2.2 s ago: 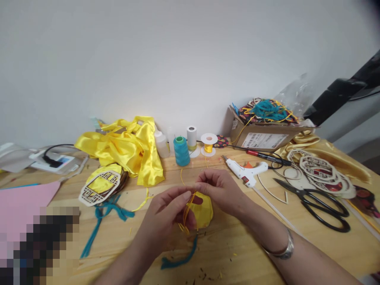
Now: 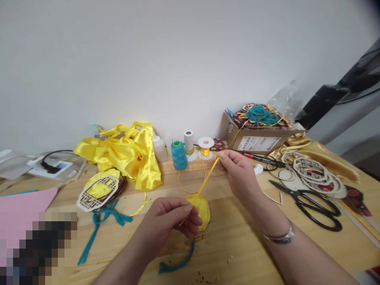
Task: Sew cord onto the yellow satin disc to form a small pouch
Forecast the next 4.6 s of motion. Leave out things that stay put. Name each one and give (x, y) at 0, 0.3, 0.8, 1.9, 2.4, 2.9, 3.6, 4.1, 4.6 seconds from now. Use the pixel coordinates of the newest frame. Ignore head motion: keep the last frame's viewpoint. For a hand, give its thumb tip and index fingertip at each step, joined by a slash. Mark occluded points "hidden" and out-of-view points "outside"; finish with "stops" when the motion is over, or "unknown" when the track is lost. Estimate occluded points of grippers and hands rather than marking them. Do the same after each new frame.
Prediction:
yellow cord: (201, 188) (246, 217) (183, 220) (167, 203) (166, 199) (176, 200) (199, 196) (191, 200) (192, 194)
left hand: (195, 205)/(199, 216) (176, 188)/(180, 181) (190, 199)/(193, 203) (168, 186)/(171, 189) (170, 184)/(172, 187) (180, 189)/(185, 190) (188, 196)/(193, 191) (193, 199)/(198, 197) (194, 188)/(200, 196)
right hand: (219, 153)/(221, 162) (236, 198)/(234, 209) (204, 188)/(203, 194) (190, 188)/(194, 191) (201, 131)/(201, 138) (190, 172)/(194, 185) (198, 182)/(201, 187) (188, 192)/(188, 199) (186, 180)/(190, 189)

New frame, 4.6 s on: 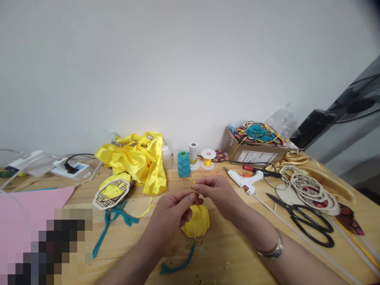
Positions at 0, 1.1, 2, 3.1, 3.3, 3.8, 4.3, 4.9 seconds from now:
left hand: (198, 195)/(203, 202) (196, 197)/(199, 199) (196, 202)/(198, 204) (194, 199)/(198, 201) (195, 200)/(199, 205) (193, 200)/(194, 201) (194, 201)/(194, 205) (192, 196)/(194, 202)
right hand: (192, 187)/(195, 195) (196, 194)/(198, 198) (197, 195)/(197, 196) (194, 200)/(196, 202) (195, 199)/(196, 201) (195, 198)/(197, 199) stops

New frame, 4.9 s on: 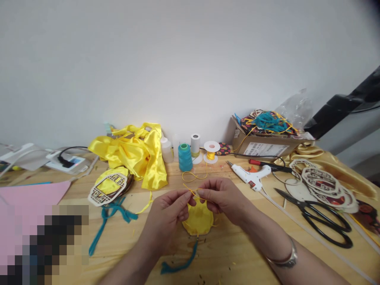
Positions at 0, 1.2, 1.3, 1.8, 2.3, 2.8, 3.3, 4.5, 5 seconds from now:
yellow cord: (195, 196) (190, 201) (189, 201) (190, 203) (196, 205) (197, 203) (197, 201) (197, 193) (197, 197)
left hand: (194, 193)/(196, 198) (190, 192)/(191, 198) (189, 192)/(192, 198) (192, 193)/(193, 197) (200, 200)/(205, 199) (200, 200)/(204, 200) (198, 200)/(201, 204) (195, 204)/(200, 208) (196, 201)/(198, 195)
right hand: (196, 192)/(201, 195) (194, 208)/(195, 213) (194, 213)/(193, 217) (192, 212)/(193, 216) (194, 196)/(197, 200) (197, 194)/(198, 198) (196, 201)/(197, 200) (204, 184)/(205, 191) (200, 194)/(205, 201)

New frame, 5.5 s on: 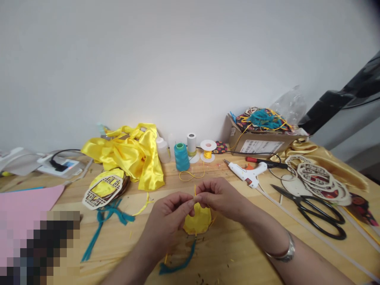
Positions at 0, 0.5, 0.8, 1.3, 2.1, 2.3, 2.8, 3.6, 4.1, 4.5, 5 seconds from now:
yellow cord: (195, 199) (189, 197) (188, 196) (184, 200) (194, 199) (194, 197) (192, 198) (193, 193) (194, 194) (194, 196) (194, 198)
left hand: (196, 200)/(197, 208) (190, 194)/(191, 201) (188, 192)/(189, 198) (184, 191)/(184, 197) (196, 198)/(200, 195) (196, 198)/(201, 196) (193, 198)/(197, 202) (188, 193)/(191, 196) (196, 207)/(202, 212) (193, 198)/(190, 195) (196, 198)/(198, 202)
right hand: (197, 199)/(199, 204) (198, 193)/(195, 195) (191, 198)/(196, 207) (187, 230)/(189, 232) (191, 193)/(198, 198) (193, 193)/(199, 198) (191, 195)/(194, 198) (203, 183)/(204, 189) (198, 184)/(201, 191) (195, 190)/(202, 199) (195, 196)/(198, 202)

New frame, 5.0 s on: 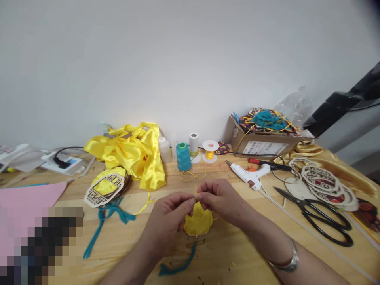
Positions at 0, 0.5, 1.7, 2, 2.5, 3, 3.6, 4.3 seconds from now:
yellow cord: (195, 199) (196, 201) (187, 200) (188, 196) (195, 198) stops
left hand: (198, 199)/(200, 203) (197, 201)/(198, 206) (187, 191)/(189, 201) (189, 191)/(189, 196) (196, 199)/(200, 200) (199, 199)/(202, 204) (198, 198)/(200, 204) (196, 205)/(199, 211)
right hand: (197, 196)/(199, 203) (196, 200)/(198, 203) (195, 222)/(190, 226) (193, 202)/(195, 207) (192, 194)/(198, 199) (196, 194)/(200, 200) (196, 196)/(201, 202) (201, 187)/(204, 194)

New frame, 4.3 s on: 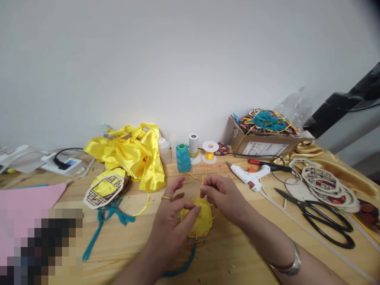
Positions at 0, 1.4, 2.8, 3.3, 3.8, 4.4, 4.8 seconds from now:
left hand: (196, 206)/(199, 212) (197, 202)/(198, 209) (192, 196)/(194, 197) (197, 200)/(198, 210) (198, 201)/(195, 216) (192, 197)/(195, 200) (199, 209)/(202, 217)
right hand: (201, 189)/(203, 195) (196, 201)/(197, 206) (193, 192)/(192, 196) (197, 194)/(201, 200) (196, 196)/(198, 203) (203, 190)/(206, 196) (202, 189)/(203, 197)

